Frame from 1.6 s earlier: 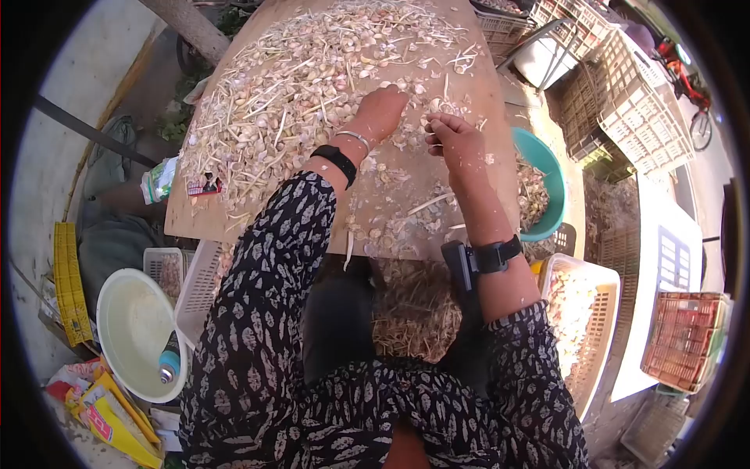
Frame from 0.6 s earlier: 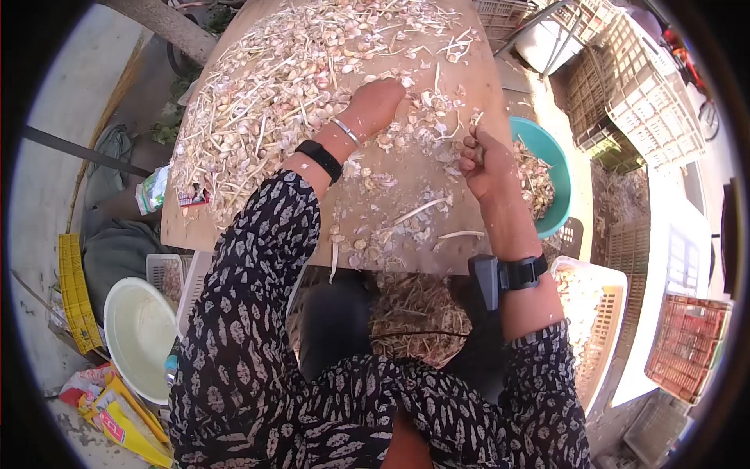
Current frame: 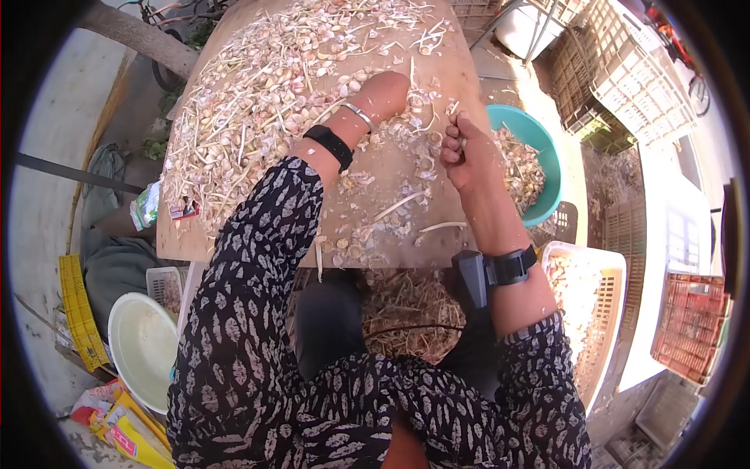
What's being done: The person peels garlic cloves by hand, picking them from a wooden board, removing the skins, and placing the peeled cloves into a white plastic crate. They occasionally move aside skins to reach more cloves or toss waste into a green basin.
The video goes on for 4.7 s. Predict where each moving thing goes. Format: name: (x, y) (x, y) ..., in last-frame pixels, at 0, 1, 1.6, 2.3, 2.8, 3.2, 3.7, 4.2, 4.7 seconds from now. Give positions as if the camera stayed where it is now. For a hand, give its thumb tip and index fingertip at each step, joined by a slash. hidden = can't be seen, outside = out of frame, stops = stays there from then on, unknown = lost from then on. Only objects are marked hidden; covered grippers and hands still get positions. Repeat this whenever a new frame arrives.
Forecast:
small garlic clove: (454, 115) (450, 123) (432, 126) (576, 147) hidden hidden hidden hidden hidden
pinkish garlic bulb piece: hidden hidden hidden hidden (417, 87) (422, 101) (397, 92) (367, 112) (290, 225)
left hand: (401, 101)/(396, 92) outside/(312, 421) (375, 93)/(368, 92) (387, 81)/(390, 78) (419, 85)/(423, 80) (417, 86)/(425, 110) (384, 80)/(406, 85) (377, 117)/(377, 103) outside
right hand: (461, 114)/(455, 122) (454, 119)/(449, 123) (438, 122)/(430, 128) (584, 134)/(574, 134) (565, 171)/(562, 173) (539, 161)/(532, 155) (524, 167)/(526, 167) (528, 169)/(534, 171) (570, 164)/(567, 158)

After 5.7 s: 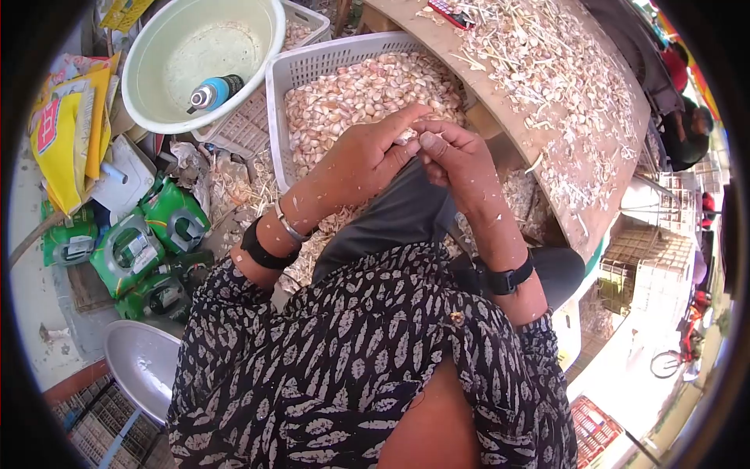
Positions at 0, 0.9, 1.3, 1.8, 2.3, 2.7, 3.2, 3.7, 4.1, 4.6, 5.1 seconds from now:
pinkish garlic bulb piece: (408, 136) (343, 100) (363, 120) (363, 106) (363, 93) hidden hidden hidden hidden hidden hidden
left hand: (415, 146)/(420, 110) (352, 101)/(359, 80) (369, 124)/(369, 91) (367, 113)/(365, 88) (346, 96)/(352, 80) (251, 277)/(253, 268) (311, 115)/(314, 92) (571, 127)/(576, 122) (585, 132)/(584, 132) (588, 92)/(590, 94) (555, 81)/(558, 84)
right hand: (426, 132)/(413, 130) (386, 87)/(386, 87) (374, 116)/(361, 114) (372, 106)/(365, 109) (370, 102)/(361, 88) (217, 205)/(278, 266) (386, 86)/(385, 90) (611, 367)/(600, 364) (569, 347)/(566, 348) (631, 217)/(627, 216) (569, 117)/(573, 100)

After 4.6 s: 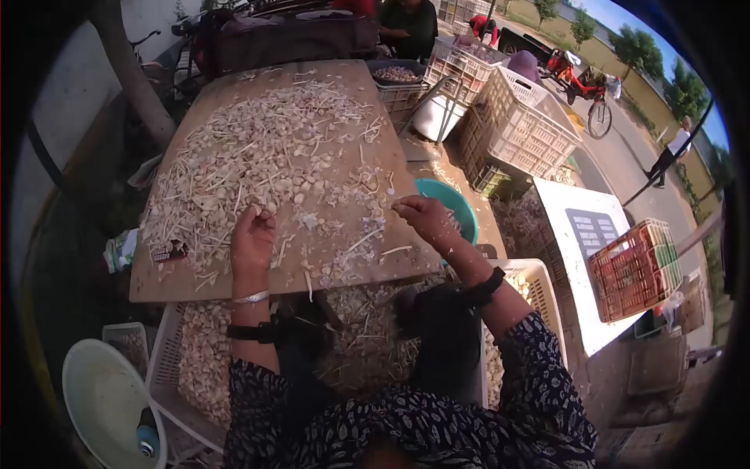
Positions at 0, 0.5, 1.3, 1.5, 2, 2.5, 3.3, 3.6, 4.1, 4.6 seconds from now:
handful of garlic cloves: hidden hidden hidden hidden hidden hidden (286, 232) (280, 236) (270, 236) (276, 234)
pale garlic clove: hidden hidden hidden hidden (283, 169) (308, 171) hidden hidden hidden hidden
left hand: (252, 207)/(255, 204) (245, 217)/(249, 215) (246, 213)/(253, 213) (272, 217)/(279, 220) (226, 246)/(228, 235) (227, 258)/(235, 254) (273, 223)/(281, 218) (264, 226)/(275, 223) (259, 221)/(264, 222) (264, 221)/(272, 222)
right hand: (399, 208)/(398, 207) (292, 208)/(279, 193) (271, 193)/(271, 187) (278, 220)/(270, 213) (286, 172)/(288, 170) (315, 168)/(309, 165) (300, 201)/(292, 221) (308, 187)/(312, 183) (262, 216)/(260, 201) (262, 270)/(262, 292)

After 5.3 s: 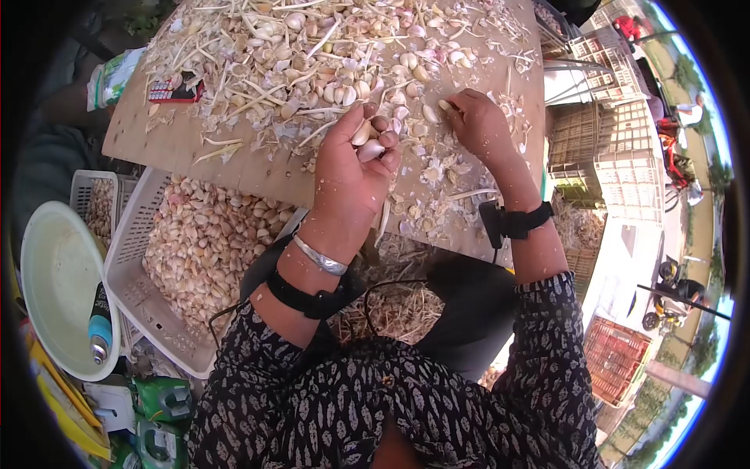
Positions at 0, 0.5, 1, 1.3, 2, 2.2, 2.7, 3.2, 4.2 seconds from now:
handful of garlic cloves: (367, 142) (341, 134) hidden hidden hidden hidden hidden hidden hidden
slender cream garlic clove: (445, 106) (432, 107) (557, 242) (503, 262) (386, 296) hidden hidden hidden hidden
cream garlic clove: hidden hidden hidden hidden hidden (418, 132) (556, 400) hidden hidden
left hand: (355, 108)/(367, 113) (325, 99)/(339, 100) (264, 138)/(262, 125) (412, 112)/(412, 105) (369, 274)/(395, 273) (201, 244)/(214, 226) (387, 78)/(386, 74) (393, 63)/(393, 53) unknown
right hand: (455, 110)/(449, 101) (431, 113)/(439, 109) (558, 252)/(555, 222) outside (462, 254)/(465, 236) (423, 130)/(427, 127) (541, 408)/(553, 402) unknown

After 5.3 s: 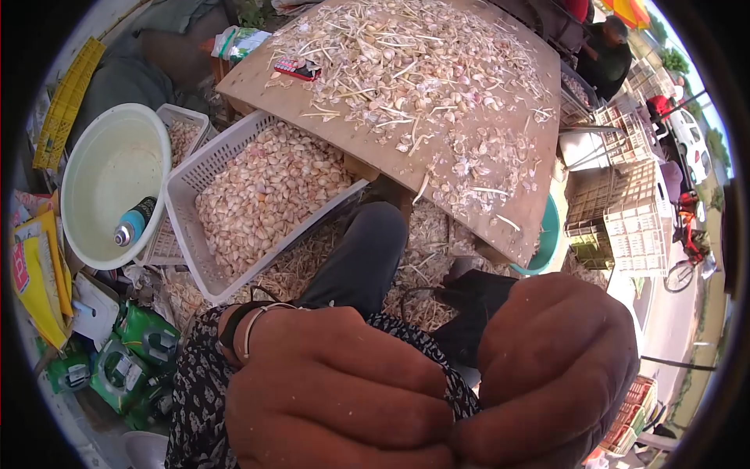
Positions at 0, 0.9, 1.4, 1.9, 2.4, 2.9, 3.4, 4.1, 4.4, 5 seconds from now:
pointed pink garlic clove: hidden hidden hidden hidden hidden hidden hidden (459, 98) (516, 129) hidden
left hand: (435, 390)/(475, 347) (266, 136)/(268, 128) (384, 110)/(385, 103) (392, 104)/(394, 93) (567, 257)/(583, 248) (398, 282)/(402, 265) (459, 110)/(464, 107) (459, 98)/(461, 97) (510, 131)/(519, 120) (473, 297)/(423, 323)
right hand: (467, 461)/(468, 466) (412, 94)/(414, 98) (422, 110)/(424, 111) unknown

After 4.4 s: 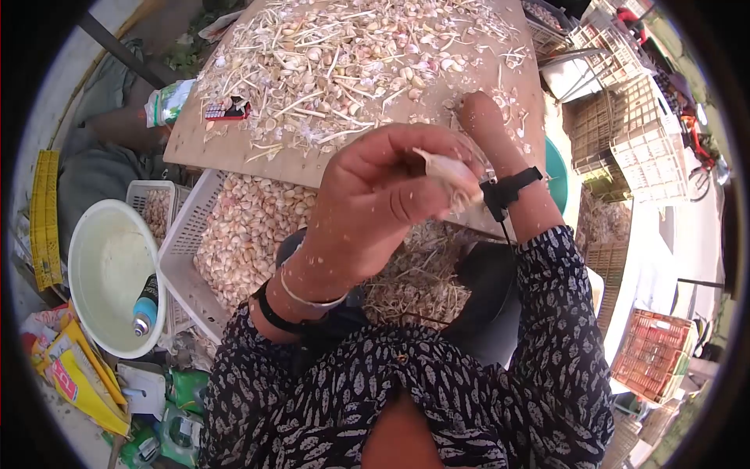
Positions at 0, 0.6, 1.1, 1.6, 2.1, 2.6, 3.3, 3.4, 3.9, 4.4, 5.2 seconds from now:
pointed pink garlic clove: (451, 175) hidden hidden (419, 227) (421, 163) (372, 151) (393, 144) (397, 148) hidden hidden hidden
pile of loose garlic skins and stems: (470, 141) (470, 141) (470, 141) (470, 141) (470, 141) (470, 141) (470, 141) (470, 141) (470, 141) (476, 148) (446, 222)
left hand: (439, 186)/(456, 151) outside (459, 277)/(464, 267) (425, 185)/(437, 192) (414, 127)/(429, 132) (357, 116)/(369, 122) (369, 117)/(388, 112) (374, 119)/(393, 115) (207, 212)/(215, 204) (460, 147)/(460, 111) (397, 197)/(400, 174)
right hand: (461, 108)/(463, 107) (513, 154)/(509, 144) (575, 449)/(561, 452) (509, 148)/(507, 144) (477, 122)/(477, 112) (473, 102)/(472, 100) (454, 115)/(455, 107) (442, 105)/(444, 97) (439, 224)/(438, 214) (500, 122)/(508, 101) (493, 119)/(492, 115)

